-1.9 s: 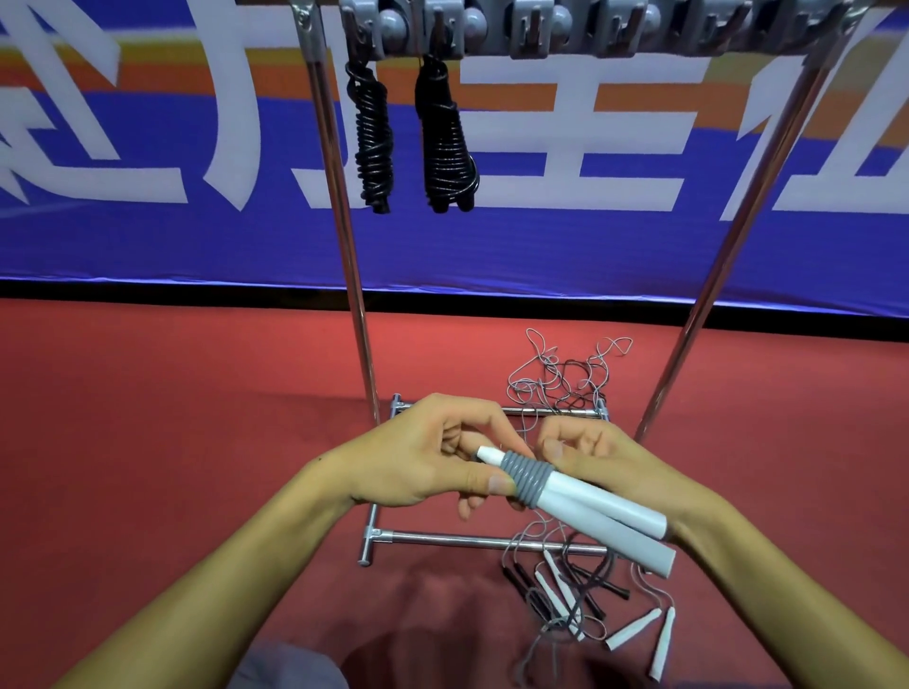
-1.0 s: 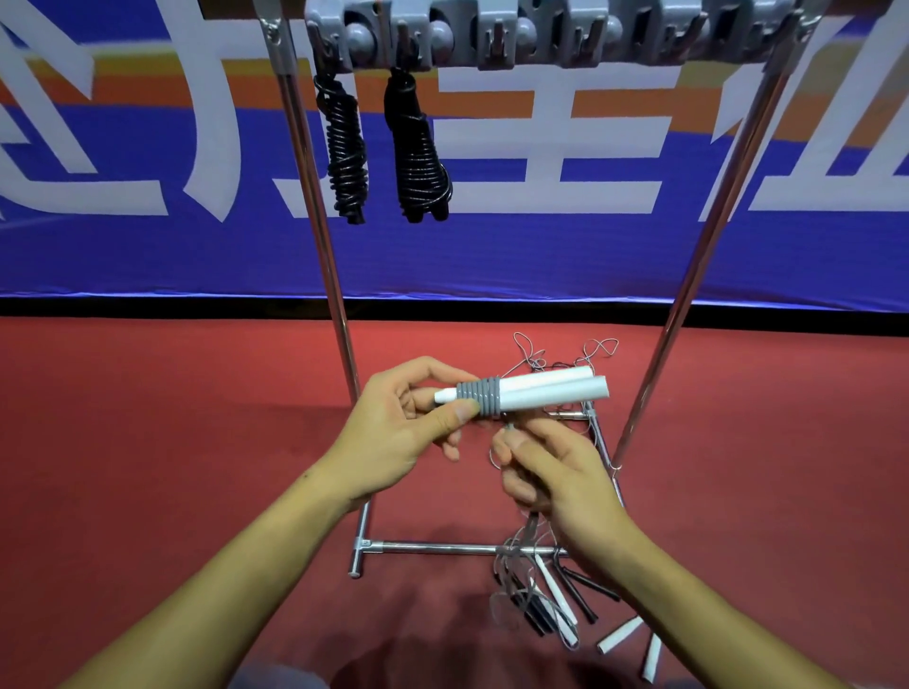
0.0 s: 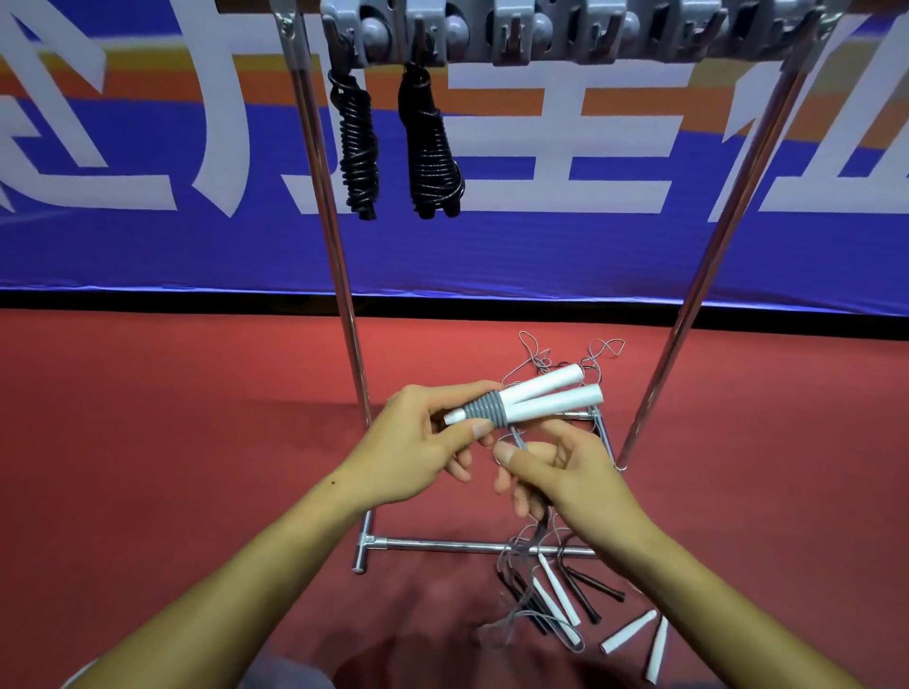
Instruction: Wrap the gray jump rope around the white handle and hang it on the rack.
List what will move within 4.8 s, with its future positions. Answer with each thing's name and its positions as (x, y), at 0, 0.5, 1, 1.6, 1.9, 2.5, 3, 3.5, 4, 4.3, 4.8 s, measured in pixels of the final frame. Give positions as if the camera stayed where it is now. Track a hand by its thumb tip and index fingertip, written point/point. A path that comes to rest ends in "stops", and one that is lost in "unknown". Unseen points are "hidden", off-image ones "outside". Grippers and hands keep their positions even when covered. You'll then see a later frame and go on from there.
gray jump rope with white handles: (517, 403) (519, 394) (511, 403) (510, 473) (536, 514) (551, 487) (532, 411) (533, 412) (534, 422) (514, 402) (511, 404)
left hand: (479, 423)/(499, 384) (475, 410)/(498, 368) (479, 417)/(501, 384) (481, 472)/(509, 455) (492, 498)/(525, 469) (498, 481)/(511, 459) (486, 424)/(494, 401) (490, 422)/(507, 391) (502, 448)/(530, 398) (482, 427)/(499, 379) (481, 419)/(501, 372)
right hand: (502, 443)/(503, 443) (507, 454)/(497, 444) (541, 443)/(554, 446) (514, 473)/(529, 458) (536, 490)/(541, 482) (548, 451)/(541, 456) (526, 427)/(516, 429) (547, 405)/(542, 439) (536, 409)/(556, 461) (517, 440)/(520, 435) (521, 454)/(494, 453)

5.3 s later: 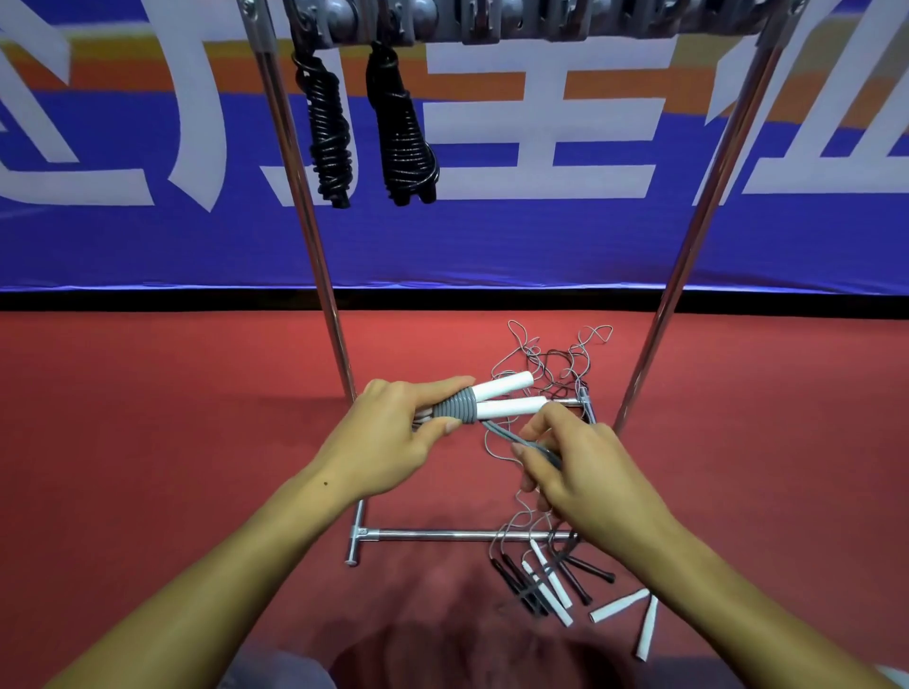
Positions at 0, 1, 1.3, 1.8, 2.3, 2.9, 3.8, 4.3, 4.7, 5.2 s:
gray jump rope with white handles: (480, 402) (475, 445) (475, 446) (499, 509) (512, 474) (506, 400) (513, 409) (490, 392) (487, 392) (482, 397)
left hand: (451, 420)/(473, 372) (447, 450)/(474, 425) (450, 450)/(479, 420) (462, 502)/(510, 469) (461, 471)/(491, 434) (461, 422)/(479, 378) (488, 434)/(502, 374) (469, 418)/(483, 358) (467, 413)/(477, 352) (464, 419)/(475, 359)
right hand: (524, 451)/(531, 449) (501, 461)/(514, 453) (502, 446)/(509, 456) (505, 478)/(513, 482) (514, 431)/(520, 441) (522, 415)/(511, 431) (524, 399)/(548, 442) (488, 422)/(498, 418) (512, 421)/(517, 425) (500, 435)/(513, 449)

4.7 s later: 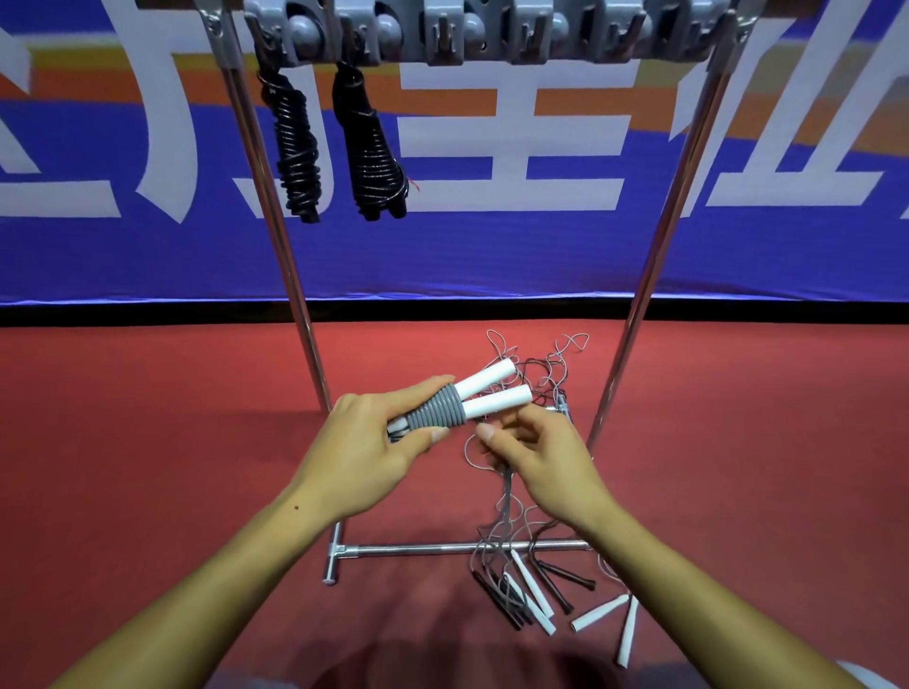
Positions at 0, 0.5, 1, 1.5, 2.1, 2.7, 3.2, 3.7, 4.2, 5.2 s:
gray jump rope with white handles: (459, 405) (454, 410) (454, 424) (455, 463) (468, 507) (461, 501) (477, 520) (491, 509) (484, 483) (477, 415)
left hand: (439, 427)/(448, 365) (436, 433)/(446, 373) (436, 440)/(449, 384) (439, 476)/(459, 426) (449, 514)/(491, 468) (441, 510)/(479, 465) (450, 525)/(497, 487) (451, 518)/(482, 487) (442, 504)/(475, 460) (457, 444)/(468, 394)
right hand: (485, 433)/(490, 437) (472, 448)/(486, 462) (490, 460)/(498, 442) (465, 484)/(478, 473) (475, 491)/(490, 490) (476, 506)/(480, 488) (488, 504)/(501, 492) (508, 471)/(495, 470) (495, 438)/(496, 447) (486, 405)/(508, 448)

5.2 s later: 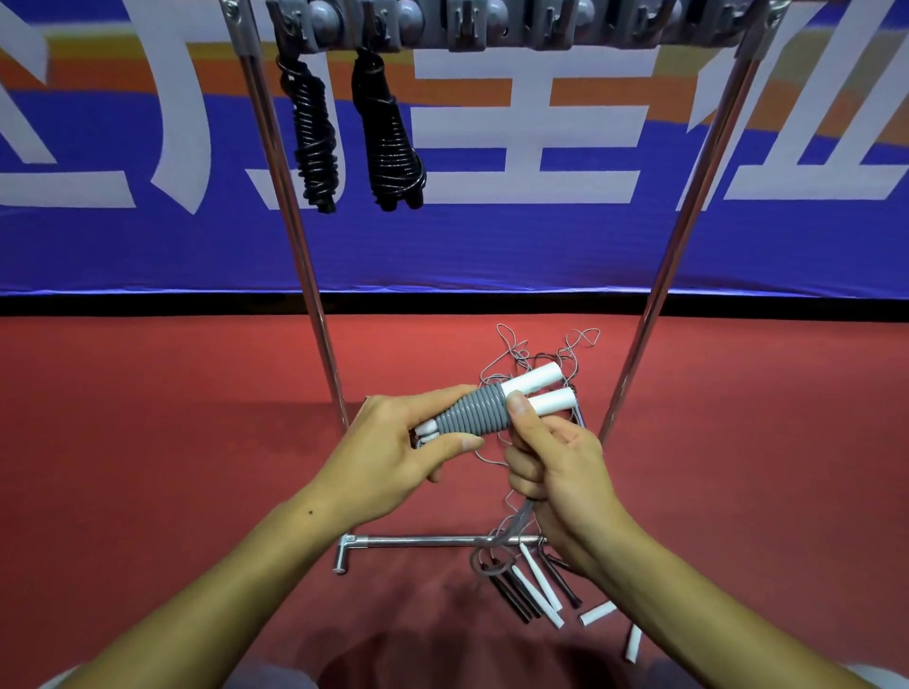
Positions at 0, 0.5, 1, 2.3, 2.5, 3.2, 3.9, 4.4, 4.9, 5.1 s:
gray jump rope with white handles: (494, 408) (474, 402) (457, 397) (484, 518) (488, 525) (496, 435) (485, 421) (476, 407) (456, 445) (454, 468)
left hand: (474, 437)/(486, 386) (453, 426)/(474, 366) (447, 419)/(458, 352) (456, 529)/(487, 504) (459, 533)/(495, 511) (461, 464)/(491, 416) (468, 445)/(483, 402) (460, 427)/(476, 394) (436, 460)/(451, 443) (433, 478)/(458, 460)
right hand: (504, 398)/(526, 442) (487, 435)/(489, 421) (499, 447)/(483, 445) (502, 500)/(514, 491) (505, 499)/(514, 502) (525, 427)/(519, 423) (497, 423)/(510, 445) (511, 424)/(502, 448) (499, 461)/(512, 455) (493, 468)/(500, 466)

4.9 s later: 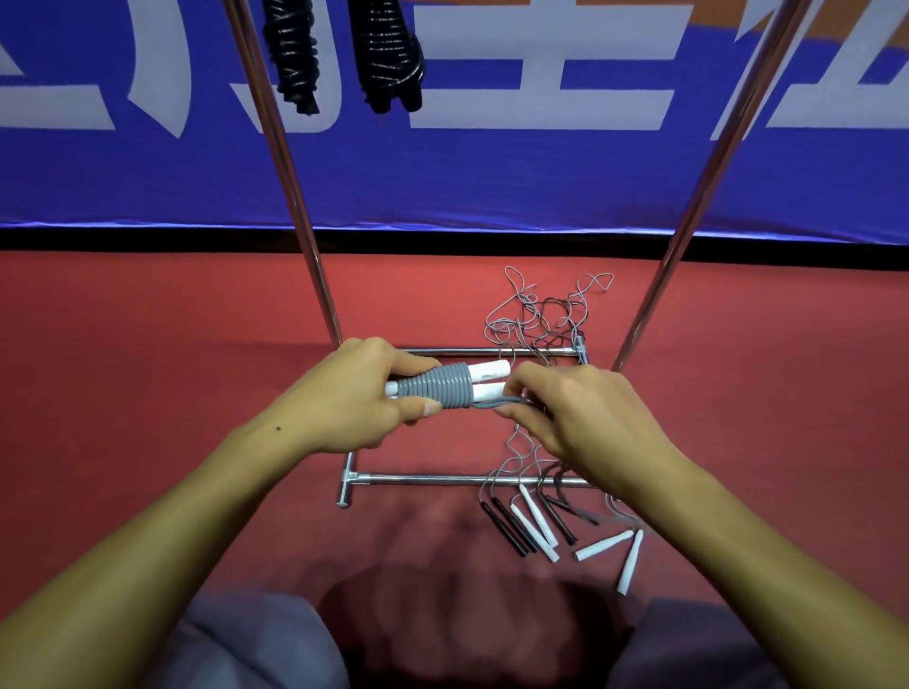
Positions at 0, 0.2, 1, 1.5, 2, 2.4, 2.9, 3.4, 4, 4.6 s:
gray jump rope with white handles: (454, 385) (451, 408) (468, 449) (479, 424) (476, 362) (473, 345) (464, 334) (446, 341) (448, 415) (462, 461)
left hand: (433, 400)/(449, 382) (429, 419)/(456, 400) (440, 462)/(483, 440) (438, 444)/(484, 397) (437, 394)/(468, 346) (447, 374)/(462, 331) (446, 362)/(460, 318) (428, 362)/(446, 330) (426, 425)/(455, 411) (426, 467)/(467, 448)
right hand: (501, 402)/(516, 397) (494, 409)/(502, 408) (497, 452)/(512, 437) (516, 382)/(528, 387) (520, 368)/(507, 346) (505, 355)/(512, 387) (503, 353)/(507, 370) (521, 359)/(537, 406) (489, 428)/(506, 409) (504, 449)/(519, 442)

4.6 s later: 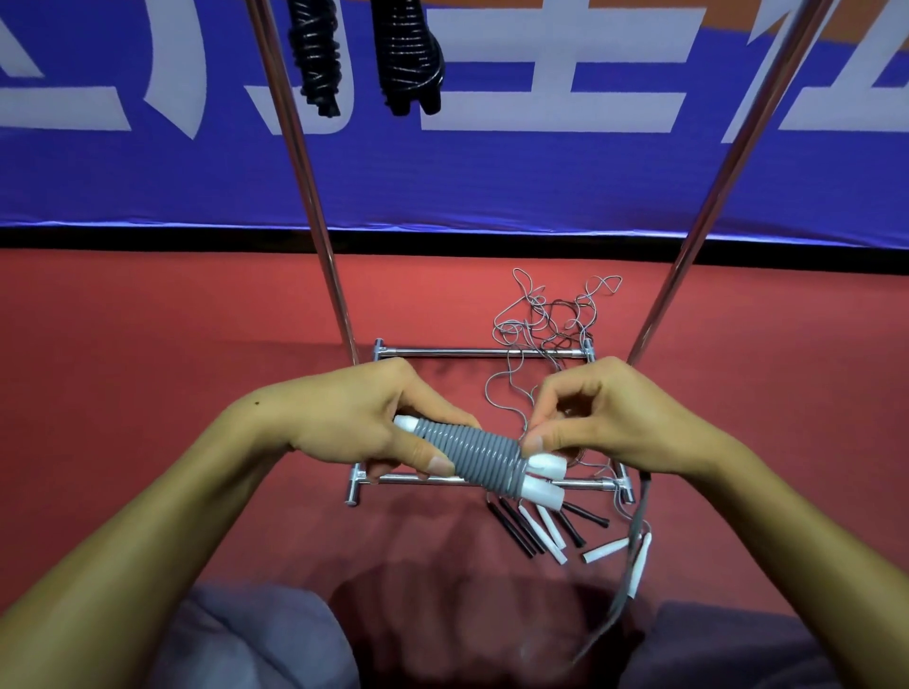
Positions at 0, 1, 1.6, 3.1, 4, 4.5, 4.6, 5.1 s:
gray jump rope with white handles: (480, 459) (493, 417) (496, 354) (489, 355) (480, 466) (483, 464) (475, 466) (484, 470)
left hand: (445, 465)/(486, 446) (442, 433)/(487, 392) (466, 381)/(489, 340) (470, 373)/(489, 352) (452, 472)/(473, 475) (446, 472)/(470, 471) (443, 475)/(469, 472) (440, 479)/(483, 471)
right hand: (523, 447)/(537, 441) (528, 394)/(532, 385) (539, 358)/(541, 375) (554, 378)/(570, 384) (522, 485)/(547, 451) (529, 469)/(555, 453) (531, 470)/(540, 463) (535, 455)/(548, 459)

